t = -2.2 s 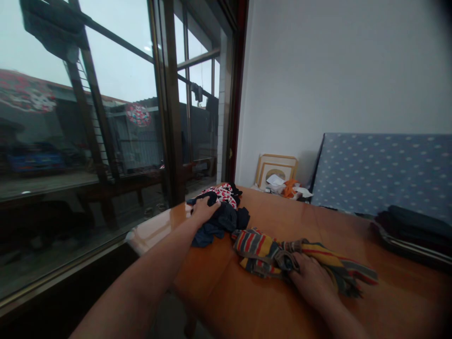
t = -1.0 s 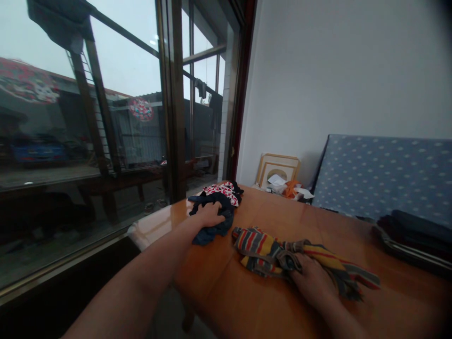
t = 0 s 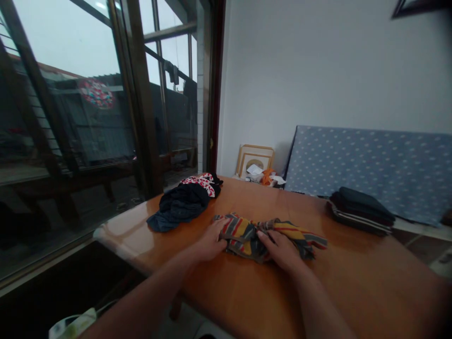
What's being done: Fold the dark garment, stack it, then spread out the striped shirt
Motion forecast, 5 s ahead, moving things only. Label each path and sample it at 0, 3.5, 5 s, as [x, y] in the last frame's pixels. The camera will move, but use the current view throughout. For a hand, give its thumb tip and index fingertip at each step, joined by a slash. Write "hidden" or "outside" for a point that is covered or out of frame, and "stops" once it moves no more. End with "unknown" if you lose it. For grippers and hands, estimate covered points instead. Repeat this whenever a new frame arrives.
multicolored striped shirt: [263, 237] [291, 299] [295, 302]
left hand: [225, 242]/[231, 220] [231, 245]/[229, 243] [226, 240]/[224, 227]
right hand: [262, 235]/[263, 238] outside outside/[279, 330]

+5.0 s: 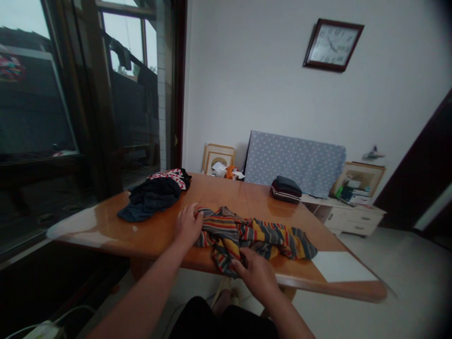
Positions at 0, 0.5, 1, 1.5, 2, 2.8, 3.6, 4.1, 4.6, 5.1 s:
multicolored striped shirt: [247, 237] [239, 237] [234, 224] [237, 235] [256, 230] hidden [232, 196] [230, 195] [230, 196] [236, 207]
left hand: [202, 213]/[200, 206] [192, 210]/[192, 210] [195, 189]/[194, 186] [247, 204]/[245, 203] [221, 262]/[220, 253] unknown
right hand: [238, 261]/[239, 256] [257, 247]/[261, 232] [283, 221]/[290, 214] [242, 231]/[252, 200] [273, 192]/[272, 193] unknown

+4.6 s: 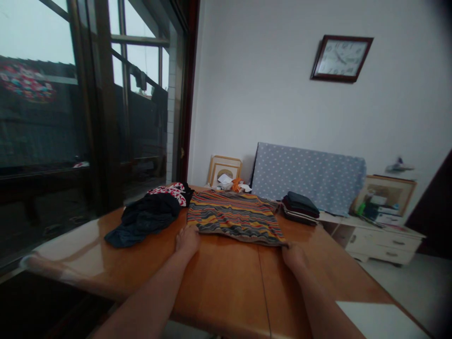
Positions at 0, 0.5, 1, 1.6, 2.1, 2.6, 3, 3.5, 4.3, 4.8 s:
multicolored striped shirt: [234, 217] [240, 233] [241, 260] [240, 255] [237, 247] [237, 247] [238, 245] [236, 243] [240, 239] [237, 251]
left hand: [196, 234]/[199, 232] [175, 244]/[178, 238] [159, 287]/[161, 275] [183, 285]/[188, 279] [162, 261]/[168, 252] [171, 248]/[175, 238] [173, 231]/[178, 221] [164, 246]/[169, 242] [172, 233]/[180, 230] [163, 268]/[167, 267]
right hand: [286, 248]/[282, 244] [316, 283]/[313, 285] outside/[352, 335] outside/[310, 326] [344, 312]/[338, 307] unknown

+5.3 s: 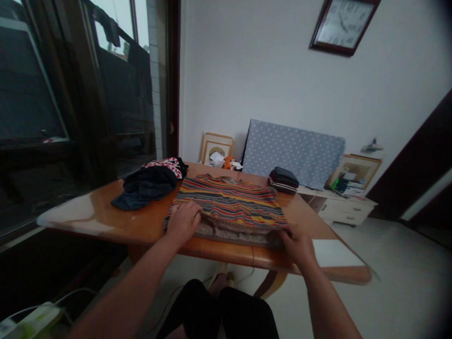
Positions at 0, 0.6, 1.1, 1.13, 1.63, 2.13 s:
left hand: [198, 217]/[202, 216] [194, 232]/[198, 232] [213, 239]/[212, 234] [213, 242]/[212, 234] [207, 241]/[206, 241] [224, 239]/[215, 240]
right hand: [284, 234]/[280, 231] [288, 247]/[282, 243] [274, 244]/[270, 241] [272, 246]/[269, 242] [278, 253]/[277, 256] [268, 234]/[264, 234]

